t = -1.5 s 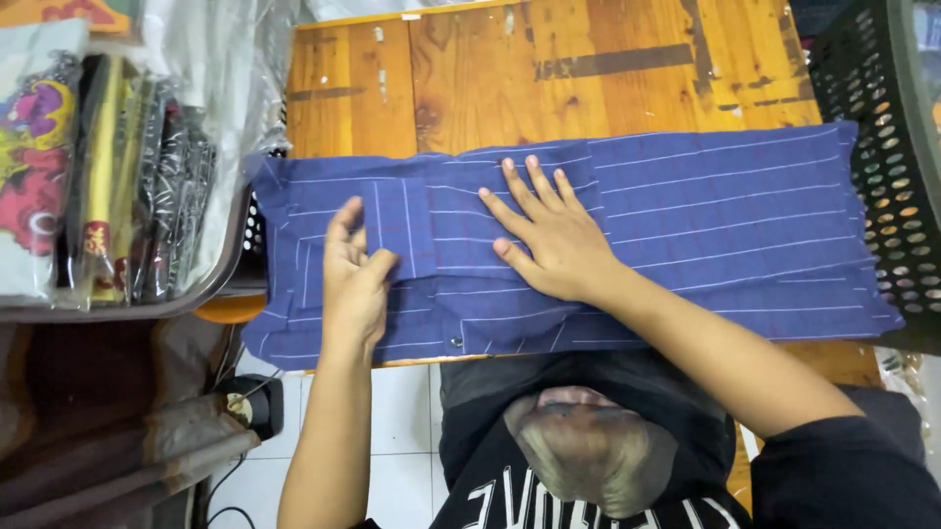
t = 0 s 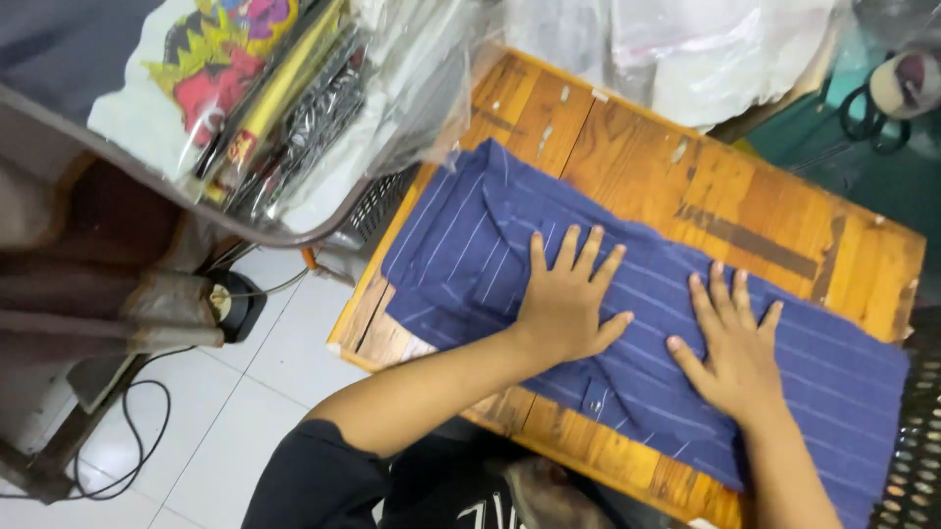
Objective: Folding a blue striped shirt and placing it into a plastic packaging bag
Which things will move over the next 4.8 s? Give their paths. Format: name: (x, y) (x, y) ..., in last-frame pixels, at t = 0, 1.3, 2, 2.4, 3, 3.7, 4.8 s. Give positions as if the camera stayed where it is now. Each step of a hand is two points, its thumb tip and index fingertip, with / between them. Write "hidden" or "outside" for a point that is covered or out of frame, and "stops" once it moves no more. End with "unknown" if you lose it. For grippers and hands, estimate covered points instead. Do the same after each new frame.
blue striped shirt: (640, 312) (626, 302) (672, 308) (724, 314) (643, 281) (664, 281) (660, 291)
left hand: (633, 316)/(622, 246) (675, 302)/(702, 243) (730, 384)/(764, 323) (808, 423)/(823, 371) (699, 342)/(694, 317) (711, 290)/(742, 267) (700, 247)/(705, 193)
right hand: (668, 340)/(693, 277) (885, 436)/(872, 459) (920, 487)/(904, 471) outside (853, 391)/(867, 361) (818, 369)/(832, 345) (852, 296)/(851, 275)

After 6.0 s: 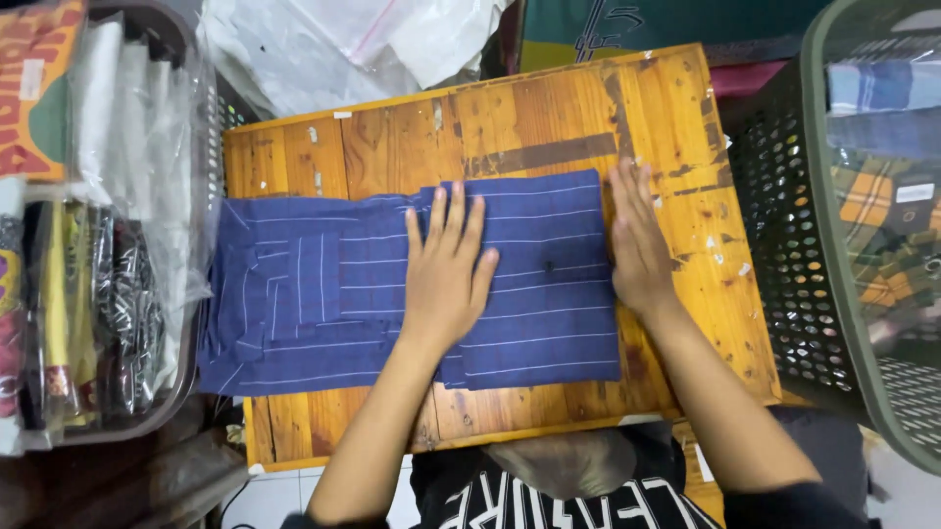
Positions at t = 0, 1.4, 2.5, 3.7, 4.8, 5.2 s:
blue striped shirt: (415, 288) (503, 297) (499, 286) (520, 280) (513, 277) (512, 284)
left hand: (495, 251)/(482, 197) (593, 342)/(560, 282) (423, 272)/(436, 231) (502, 233)/(494, 178) (458, 399)/(489, 330) (429, 354)/(442, 322)
right hand: (621, 221)/(609, 172) (707, 300)/(700, 269) (529, 258)/(531, 235) (629, 250)/(650, 206) (518, 418)/(523, 343) (481, 388)/(468, 348)

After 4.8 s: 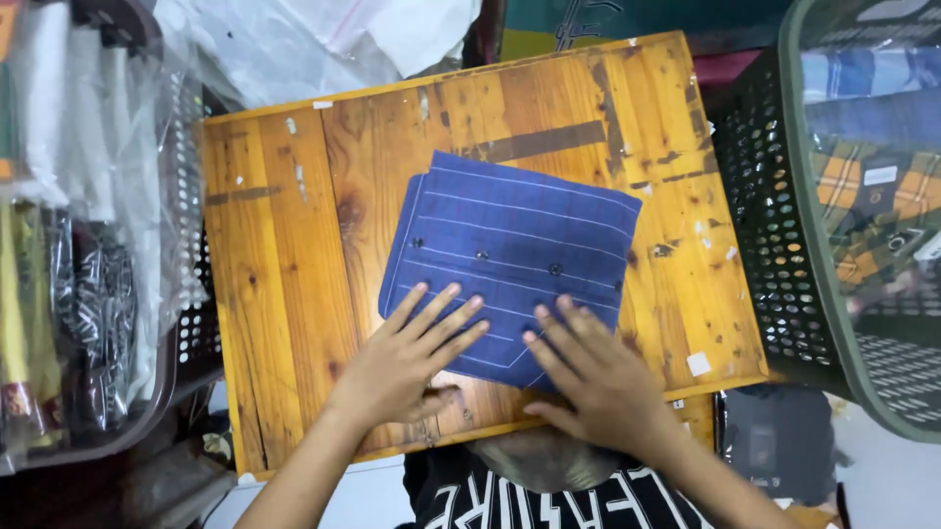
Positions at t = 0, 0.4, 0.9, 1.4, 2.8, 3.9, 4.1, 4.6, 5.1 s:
blue striped shirt: (512, 269) (515, 270) (518, 270) (504, 270) (490, 263) (486, 265) (491, 271) (484, 267) (487, 261)
left hand: (459, 396)/(490, 324) (426, 351)/(440, 318) (415, 331)/(380, 287) (368, 368)/(379, 302) (437, 367)/(410, 350) (451, 337)/(424, 292) (471, 231)/(460, 199) (543, 237)/(511, 177) (529, 217)/(505, 172)
right hand: (523, 412)/(526, 335) (483, 383)/(469, 343) (441, 402)/(446, 343) (467, 358)/(440, 330) (587, 308)/(603, 286) (518, 405)/(506, 357) (543, 199)/(552, 194) (533, 143)/(546, 143) (546, 129)/(543, 109)

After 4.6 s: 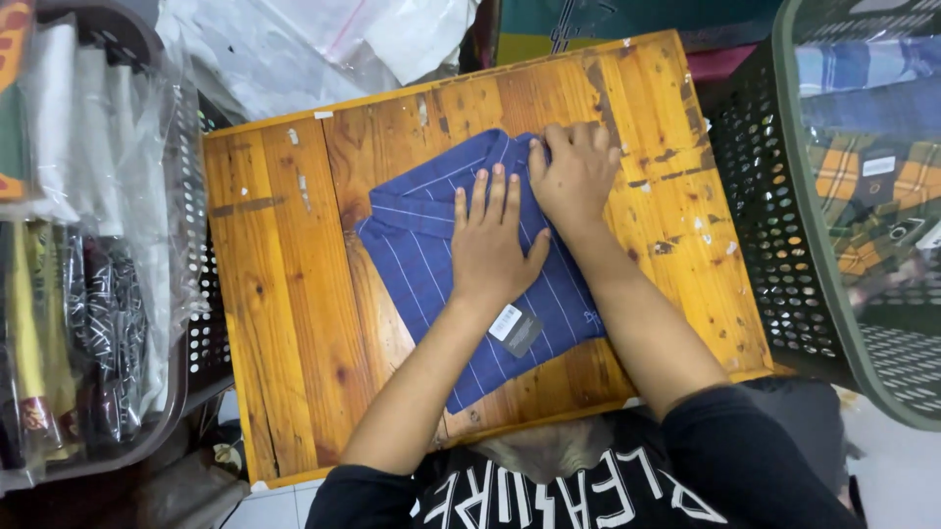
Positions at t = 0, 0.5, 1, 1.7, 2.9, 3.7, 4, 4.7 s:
clear plastic packaging bag: hidden hidden hidden hidden (220, 283) (422, 252) (433, 256) (428, 246)
left hand: (546, 236)/(513, 178) (532, 217)/(507, 173) (503, 367)/(455, 305) (499, 364)/(474, 305) (308, 370)/(310, 363) (434, 396)/(395, 396) (448, 401)/(448, 416) (406, 414)/(398, 394)
right hand: (534, 144)/(546, 144) (546, 130)/(543, 110) (509, 366)/(512, 306) (508, 386)/(514, 343) (530, 330)/(505, 279) (573, 180)/(566, 182) (593, 190)/(590, 200) (594, 223)/(590, 230)

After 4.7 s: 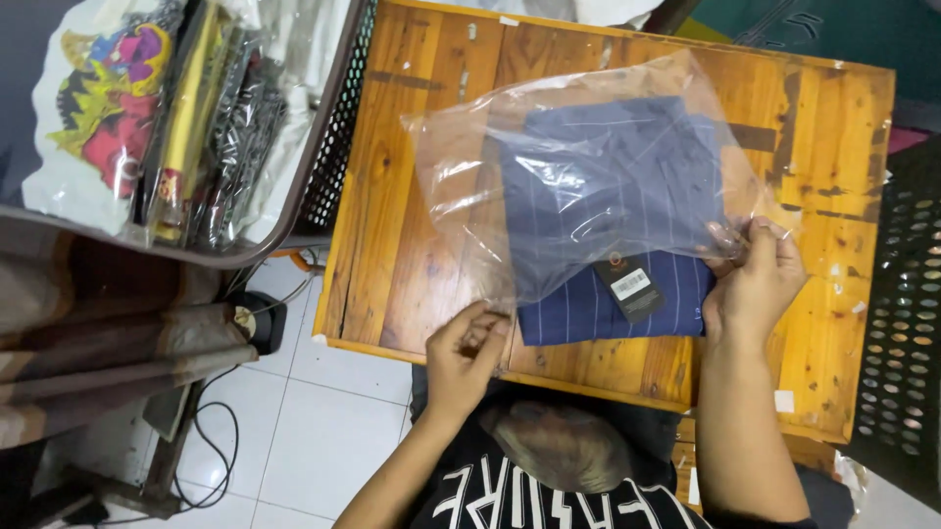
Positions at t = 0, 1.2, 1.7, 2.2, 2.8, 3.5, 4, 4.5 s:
blue striped shirt: (609, 223) (609, 223) (609, 223) (609, 223) (609, 223) (610, 237) (622, 243) (709, 382)
clear plastic packaging bag: (588, 179) (616, 157) (558, 179) (525, 125) (786, 119) (448, 167) (431, 167) (522, 140)
left hand: (504, 328)/(501, 308) (466, 261)/(469, 249) (440, 307)/(445, 308) (461, 248)/(390, 174) (592, 168)/(595, 107) (431, 263)/(361, 239) (481, 297)/(474, 259) (557, 269)/(568, 244)
right hand: (759, 223)/(753, 228) (786, 221)/(768, 224) (644, 292)/(797, 220) (680, 209)/(670, 159) (930, 95)/(881, 74) (662, 196)/(715, 210) (677, 191)/(727, 203) (760, 314)/(767, 290)

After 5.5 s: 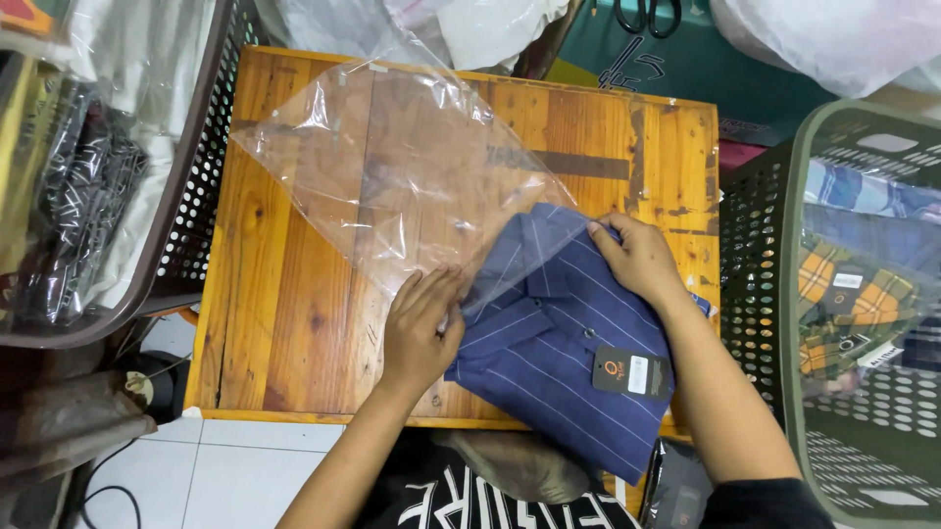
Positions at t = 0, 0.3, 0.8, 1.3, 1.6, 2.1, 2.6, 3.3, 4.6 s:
blue striped shirt: (568, 331) (565, 323) (574, 309) (570, 305) (560, 298) (555, 292) (536, 306) (527, 290) (493, 307)
clear plastic packaging bag: (404, 176) (409, 174) (400, 188) (395, 185) (392, 189) (392, 186) (401, 180) (392, 188) (370, 203)
left hand: (460, 304)/(465, 277) (434, 304)/(428, 275) (423, 330)/(401, 290) (423, 311)/(411, 306) (419, 318)/(422, 310) (421, 321)/(424, 317) (438, 352)/(436, 323) (576, 418)/(575, 386) (424, 324)/(418, 302)
right hand: (590, 230)/(588, 231) (600, 224)/(600, 225) (470, 425)/(500, 351) (518, 365)/(491, 335) (483, 349)/(470, 316) (458, 334)/(459, 318) (653, 268)/(667, 252) (581, 477)/(555, 328) (561, 394)/(553, 367)

